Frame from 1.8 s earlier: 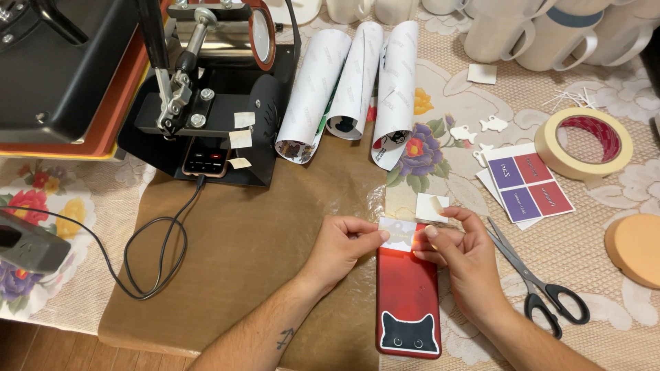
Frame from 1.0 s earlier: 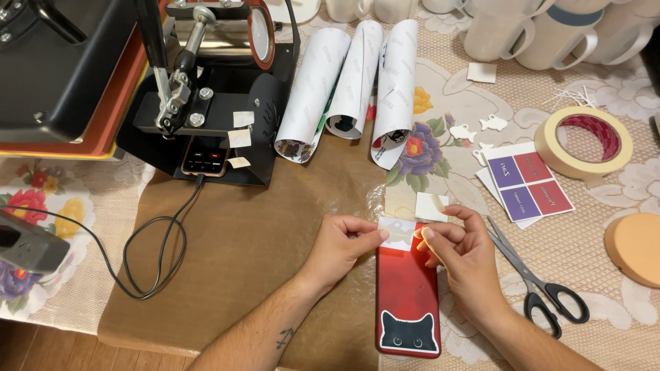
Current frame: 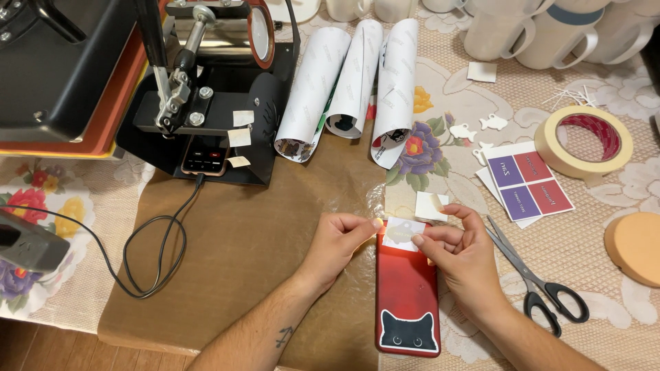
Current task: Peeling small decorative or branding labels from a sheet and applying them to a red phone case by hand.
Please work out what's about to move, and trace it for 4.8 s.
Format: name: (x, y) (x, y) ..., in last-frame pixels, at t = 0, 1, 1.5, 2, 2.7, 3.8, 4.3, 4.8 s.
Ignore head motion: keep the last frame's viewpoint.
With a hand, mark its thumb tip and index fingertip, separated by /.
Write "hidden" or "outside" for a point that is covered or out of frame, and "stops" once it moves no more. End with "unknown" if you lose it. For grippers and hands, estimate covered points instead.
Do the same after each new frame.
left hand: (382, 222)/(384, 236) (385, 226)/(390, 236) (384, 225)/(390, 239) (390, 234)/(387, 237) (390, 234)/(387, 237) (386, 222)/(385, 243) (383, 217)/(383, 243) (391, 235)/(390, 231)

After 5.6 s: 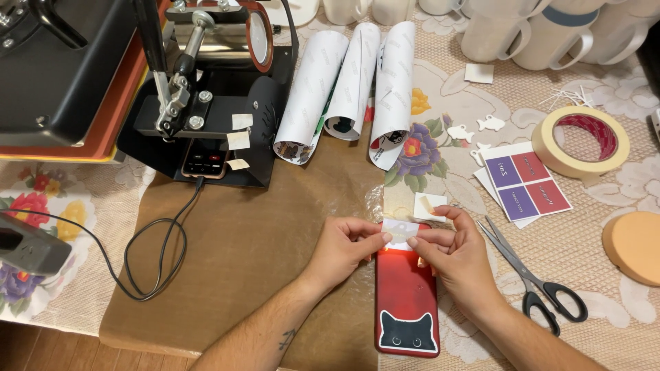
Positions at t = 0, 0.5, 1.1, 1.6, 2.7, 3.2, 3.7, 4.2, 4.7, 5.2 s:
red phone with black cat sticker: (405, 290) (405, 290) (405, 290) (405, 290) (405, 290) (405, 290) (405, 290) (407, 289) (404, 286) (327, 268)
purple printed label with white back: (399, 235) (396, 233) (398, 234) (399, 233) (396, 234) (396, 236) (398, 234) (395, 237) (411, 223) (401, 240)
left hand: (390, 237)/(388, 237) (388, 233)/(384, 237) (381, 226)/(388, 231) (379, 217)/(386, 226) (384, 231)/(383, 233) (386, 233)/(384, 235) (373, 216)/(381, 232) (427, 303)/(375, 285) (434, 331)/(387, 266) (286, 267)/(281, 306)
right hand: (414, 240)/(432, 216) (419, 238)/(433, 214) (416, 239)/(436, 215) (416, 238)/(436, 214) (415, 237)/(435, 213) (414, 238)/(435, 213) (419, 237)/(439, 212) (413, 237)/(434, 213) (431, 230)/(454, 203) (424, 247)/(443, 213)

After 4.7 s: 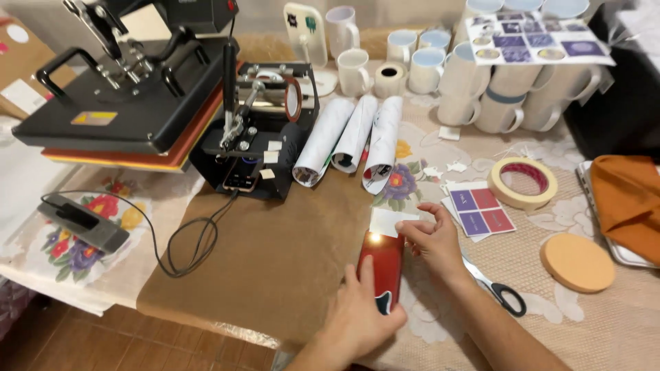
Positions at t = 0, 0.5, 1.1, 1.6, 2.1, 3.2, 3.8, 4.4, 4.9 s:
red phone with black cat sticker: (379, 273) (322, 255) stops
purple printed label with white back: (386, 222) (376, 229) (374, 245) (386, 264) (395, 265) (388, 264) (387, 263) (379, 250) (382, 250)
left hand: (399, 306)/(368, 258) (292, 248)/(284, 278) (374, 244)/(374, 259) (391, 259)/(394, 254) (391, 257)/(392, 256) (390, 256)/(392, 261) (384, 253)/(387, 259) (371, 242)/(370, 244) (383, 254)/(380, 245)
right hand: (399, 225)/(418, 210) (390, 232)/(408, 213) (388, 257)/(410, 247) (397, 254)/(411, 222) (398, 257)/(402, 226) (403, 258)/(411, 231) (413, 262)/(422, 235) (415, 251)/(435, 221) (407, 255)/(426, 232)

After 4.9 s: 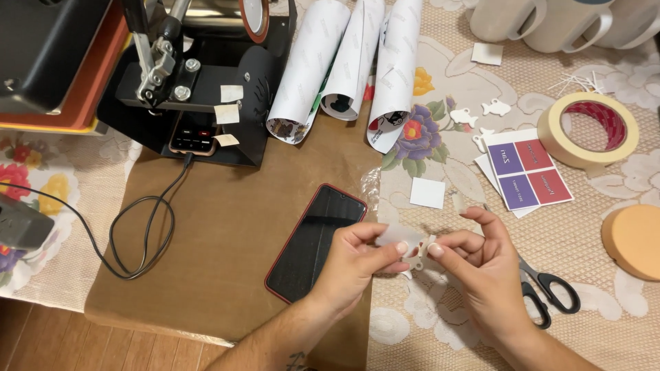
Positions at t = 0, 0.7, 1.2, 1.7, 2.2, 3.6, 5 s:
purple printed label with white back: (400, 240) (399, 256) stops
left hand: (403, 248)/(397, 231) (406, 251)/(396, 254) (408, 253)/(397, 256) (408, 253)/(399, 256) (409, 254)/(401, 255) (410, 254)/(405, 251) (415, 255)/(411, 251)
right hand: (437, 250)/(461, 214) (429, 259)/(451, 220) (430, 259)/(451, 222) (429, 259)/(450, 221) (430, 256)/(451, 221) (427, 255)/(452, 224) (423, 256)/(450, 224)

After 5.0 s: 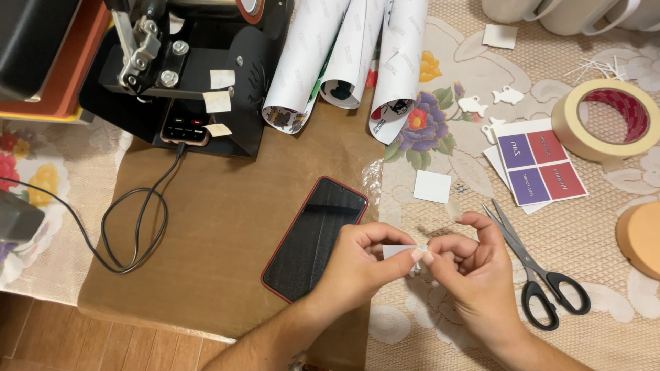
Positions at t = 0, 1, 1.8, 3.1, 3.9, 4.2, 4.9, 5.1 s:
purple printed label with white back: (403, 254) (396, 261) (400, 257) (434, 244) (423, 251) (427, 245) (431, 235) (430, 236)
left hand: (418, 254)/(414, 249) (407, 239)/(406, 244) (406, 237)/(405, 238) (400, 229)/(412, 228) (413, 243)/(410, 246) (420, 253)/(417, 255) (415, 247)/(416, 245) (413, 247)/(416, 237)
right hand: (426, 254)/(456, 220) (416, 259)/(441, 226) (419, 260)/(448, 225) (450, 241)/(477, 205) (438, 252)/(466, 217) (442, 248)/(472, 215) (448, 243)/(479, 213) (447, 245)/(477, 213)

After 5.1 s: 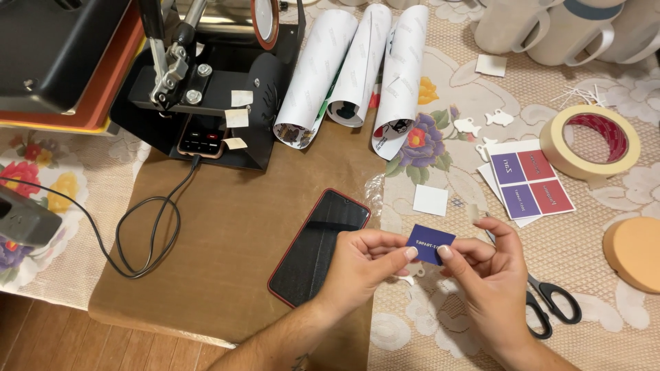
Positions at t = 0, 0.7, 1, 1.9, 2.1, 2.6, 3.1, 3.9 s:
red phone with black cat sticker: (319, 247) (319, 247) (327, 244) (308, 227) stops
purple printed label with white back: (430, 244) (427, 235) (409, 242) (476, 201) (484, 197) (507, 192) (466, 211) (402, 225)
white square card: (430, 200) (430, 200) (430, 200) (430, 200) (430, 200) (374, 206) (343, 203) (291, 197)
left hand: (414, 253)/(416, 245) (368, 255)/(333, 214) (339, 279)/(304, 238) (320, 225)/(316, 218) (428, 213)/(429, 193) (364, 201)/(364, 194) (316, 188)/(312, 178) (401, 229)/(407, 216)
right hand: (446, 253)/(474, 224) (445, 242)/(464, 214) (427, 250)/(445, 219) (494, 212)/(527, 189) (501, 209)/(534, 188) (524, 204)/(557, 184) (484, 222)/(508, 195) (415, 288)/(426, 223)

